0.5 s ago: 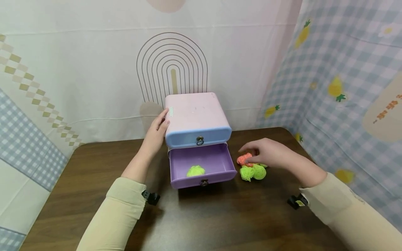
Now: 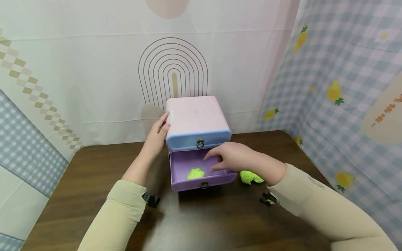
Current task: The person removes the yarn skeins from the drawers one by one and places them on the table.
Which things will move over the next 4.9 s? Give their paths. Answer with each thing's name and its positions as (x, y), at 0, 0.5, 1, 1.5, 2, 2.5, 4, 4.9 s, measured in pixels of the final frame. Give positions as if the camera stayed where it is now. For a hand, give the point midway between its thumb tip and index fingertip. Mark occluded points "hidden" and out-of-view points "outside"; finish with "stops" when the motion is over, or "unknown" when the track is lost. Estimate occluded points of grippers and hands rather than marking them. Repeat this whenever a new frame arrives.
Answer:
neon green yarn skein: (196, 174) (196, 174) (192, 174) (192, 175) (194, 173) (199, 168) (276, 163) (272, 174)
right hand: (210, 167) (200, 172) (196, 174) (193, 175) (195, 174) (202, 166) (277, 163) (273, 174)

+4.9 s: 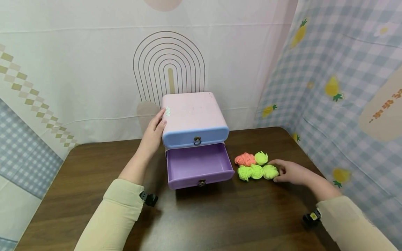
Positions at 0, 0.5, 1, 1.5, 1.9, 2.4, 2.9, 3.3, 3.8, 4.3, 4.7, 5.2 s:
purple drawer with ring pull: (201, 180) (201, 180) (201, 180) (201, 180) (201, 180) (201, 180) (201, 181) (201, 180) (201, 173) (198, 160) (196, 151) (196, 152)
right hand: (271, 171) (269, 166) (251, 177) (231, 190) (215, 192) (208, 192) (201, 191) (201, 189) (201, 181) (197, 168) (195, 160) (197, 165)

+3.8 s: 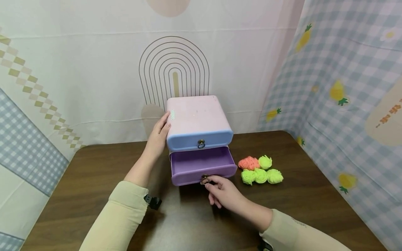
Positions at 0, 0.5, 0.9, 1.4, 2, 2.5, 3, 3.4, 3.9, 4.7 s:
purple drawer with ring pull: (204, 176) (202, 163) (199, 154) stops
purple drawer with ring pull: hidden hidden (197, 167) (197, 167) (197, 167) (197, 167) (198, 167) (198, 166) (198, 166) (201, 178)
right hand: (204, 184) (201, 170) (199, 163) (201, 168) (204, 171) (203, 172) (201, 174) (200, 172) (200, 171) (203, 184)

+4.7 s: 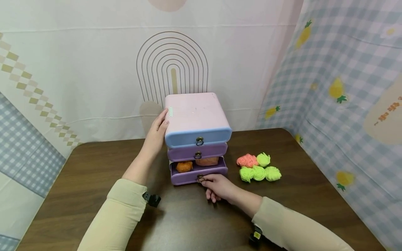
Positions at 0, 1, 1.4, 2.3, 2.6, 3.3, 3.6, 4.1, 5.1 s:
purple drawer with ring pull: (200, 176) (203, 197) stops
peach yarn skein: (207, 162) (207, 162) (207, 162) (207, 162) (211, 177) (209, 176) (209, 176) (207, 173) (250, 188)
right hand: (202, 182) (205, 205) (208, 209) (213, 186) (215, 177) (213, 176) (214, 175) (213, 171) (258, 188)

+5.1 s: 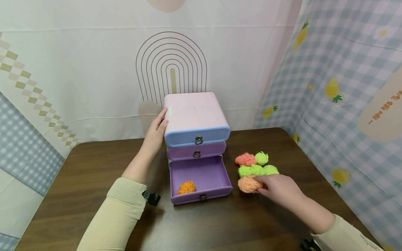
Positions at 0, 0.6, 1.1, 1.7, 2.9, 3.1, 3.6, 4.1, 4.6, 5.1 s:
orange yarn skein: (187, 188) (187, 188) (187, 188) (187, 188) (186, 188) (184, 188) (183, 188) (188, 183) (213, 173) (265, 176)
right hand: (256, 187) (259, 187) (261, 187) (250, 179) (189, 187) (186, 189) (186, 190) (190, 182) (215, 173) (265, 174)

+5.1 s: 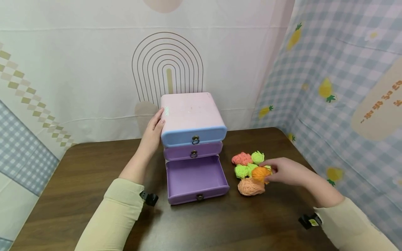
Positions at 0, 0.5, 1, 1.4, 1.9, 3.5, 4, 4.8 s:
purple drawer with ring pull: (199, 195) (199, 195) (199, 195) (199, 195) (199, 195) (198, 196) (197, 195) (198, 184)
orange yarn skein: (261, 174) (274, 181) stops
right hand: (261, 173) (273, 180) (273, 181) (271, 176) (244, 190) (203, 207) (199, 205) (199, 192)

